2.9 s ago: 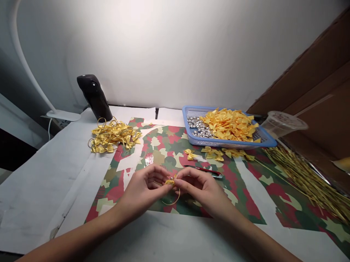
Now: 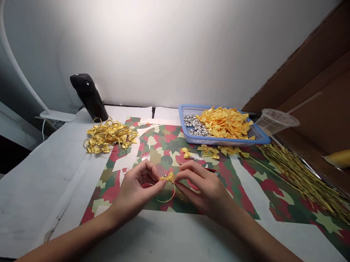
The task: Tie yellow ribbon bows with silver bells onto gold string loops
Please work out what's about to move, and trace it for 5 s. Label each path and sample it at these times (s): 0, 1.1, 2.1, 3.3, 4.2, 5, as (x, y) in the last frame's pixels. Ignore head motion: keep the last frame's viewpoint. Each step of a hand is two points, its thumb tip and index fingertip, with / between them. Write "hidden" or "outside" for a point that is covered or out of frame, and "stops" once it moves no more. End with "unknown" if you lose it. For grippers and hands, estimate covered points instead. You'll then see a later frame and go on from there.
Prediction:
yellow ribbon bow with silver bell and gold loop: (170, 178) (163, 173) (162, 173) (183, 206) (177, 197) (151, 169)
needle with thin yellow thread: (178, 180) (199, 174) (200, 169) (195, 175) (192, 199) (203, 195)
left hand: (166, 180)/(155, 180) (160, 176)/(150, 174) (157, 175)/(150, 174) (168, 217)/(166, 244) (163, 202)/(160, 213) (143, 172)/(117, 182)
right hand: (179, 179)/(175, 185) (212, 171)/(211, 182) (230, 162)/(232, 169) (204, 158)/(201, 166) (197, 197)/(189, 205) (221, 199)/(219, 207)

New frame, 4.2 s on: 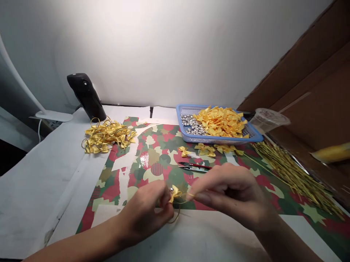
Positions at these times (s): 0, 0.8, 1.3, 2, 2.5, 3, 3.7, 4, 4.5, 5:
yellow ribbon bow with silver bell and gold loop: (175, 194) (150, 167) (161, 210) (186, 167) (181, 168) (183, 163) (179, 160) (182, 161) (183, 160) (187, 163)
needle with thin yellow thread: (190, 194) (200, 191) outside (197, 155) (192, 159) (188, 163) (180, 167) (180, 168) (186, 165) (183, 169)
left hand: (162, 199)/(160, 209) (143, 171)/(118, 181) (157, 216)/(120, 226) (187, 168)/(165, 161) (186, 169)/(171, 164) (183, 165)/(168, 160) (180, 160)/(165, 157) (183, 162)/(166, 159) (185, 162)/(166, 160) (187, 165)/(167, 163)
right hand: (194, 193)/(187, 200) (216, 193)/(215, 202) outside (198, 159)/(197, 163) (182, 162)/(181, 166) (187, 164)/(190, 158) (186, 170)/(179, 169) (186, 171)/(178, 170) (189, 161)/(189, 161) (184, 169)/(184, 160)

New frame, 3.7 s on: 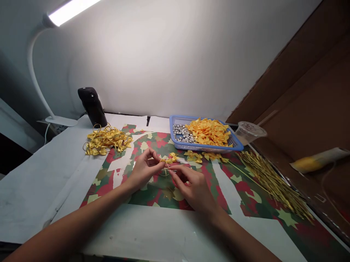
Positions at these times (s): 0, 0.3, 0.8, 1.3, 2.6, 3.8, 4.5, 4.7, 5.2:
yellow ribbon bow with silver bell and gold loop: (167, 164) (169, 164) (170, 164) (173, 166) (171, 163) (175, 170) stops
needle with thin yellow thread: (168, 170) (168, 171) (173, 168) (170, 171) (168, 172) (179, 162) (192, 154) (203, 148) (222, 146)
left hand: (167, 163)/(155, 161) (169, 165)/(156, 162) (171, 165)/(156, 163) (172, 167)/(156, 165) (169, 165)/(155, 163) (174, 172)/(161, 164) stops
right hand: (172, 172)/(167, 172) (172, 173)/(167, 173) (174, 164)/(176, 165) (169, 170)/(172, 164) (170, 174)/(167, 178) (180, 161)/(181, 166) (197, 151)/(198, 153) (209, 145)/(212, 147) (236, 138)/(239, 145)

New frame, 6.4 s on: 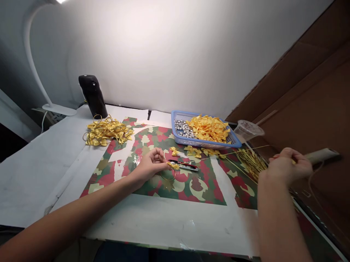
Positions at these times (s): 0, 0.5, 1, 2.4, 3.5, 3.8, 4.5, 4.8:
needle with thin yellow thread: (257, 148) (261, 148) (199, 151) (176, 166) hidden hidden hidden hidden
right hand: (282, 150)/(287, 152) (284, 150)/(290, 152) (207, 150)/(208, 152) (177, 167)/(177, 170) (175, 167)/(176, 170) (175, 168)/(174, 171) stops

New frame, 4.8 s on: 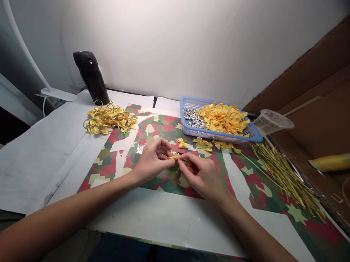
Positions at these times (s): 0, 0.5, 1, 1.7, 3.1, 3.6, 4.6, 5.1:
yellow ribbon bow with silver bell and gold loop: (176, 157) (176, 156) (174, 157) (172, 157) (166, 147) (165, 147) (163, 147) (167, 150)
needle with thin yellow thread: hidden hidden hidden hidden (173, 151) (173, 152) (177, 152) (192, 149)
left hand: (178, 160)/(170, 152) (175, 161)/(170, 153) (175, 162)/(170, 156) (173, 161)/(169, 157) (161, 150)/(163, 148) (161, 150)/(163, 147) (165, 151)/(168, 150) (176, 165)/(187, 169)
right hand: (180, 162)/(179, 166) (181, 162)/(179, 168) (178, 165)/(175, 171) (176, 166)/(175, 174) (177, 163)/(178, 172) (177, 163)/(179, 172) (180, 158)/(182, 165) (199, 143)/(197, 145)

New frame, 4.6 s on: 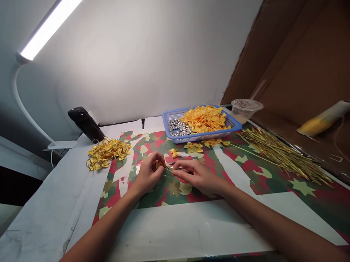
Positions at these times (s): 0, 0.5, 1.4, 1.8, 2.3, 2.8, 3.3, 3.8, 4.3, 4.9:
yellow ribbon bow with silver bell and gold loop: (159, 165) (162, 167) (170, 170) (168, 172) (171, 172) (173, 171) (172, 168) (173, 178) (180, 182) (181, 185)
needle with thin yellow thread: (170, 167) (181, 160) hidden hidden hidden hidden hidden hidden hidden hidden
red and black thread snips: (183, 167) (183, 167) (183, 167) (187, 163) (202, 146) (199, 156) (194, 168) (192, 170) (195, 172) (196, 179)
left hand: (162, 168)/(163, 166) (172, 178)/(183, 179) (171, 172)/(176, 170) (171, 173)/(175, 169) (171, 173)/(175, 171) (174, 175)/(176, 167) (172, 168)/(176, 165) (172, 167)/(178, 164) (180, 180)/(186, 171) (183, 186)/(193, 179)
right hand: (173, 171)/(178, 177) (184, 153)/(185, 155) (191, 158)/(190, 161) (194, 164)/(195, 164) (203, 147)/(199, 148) (199, 160)/(192, 156) (198, 168)/(196, 174) (197, 169)/(187, 176) (198, 175)/(195, 180) (200, 181)/(193, 182)

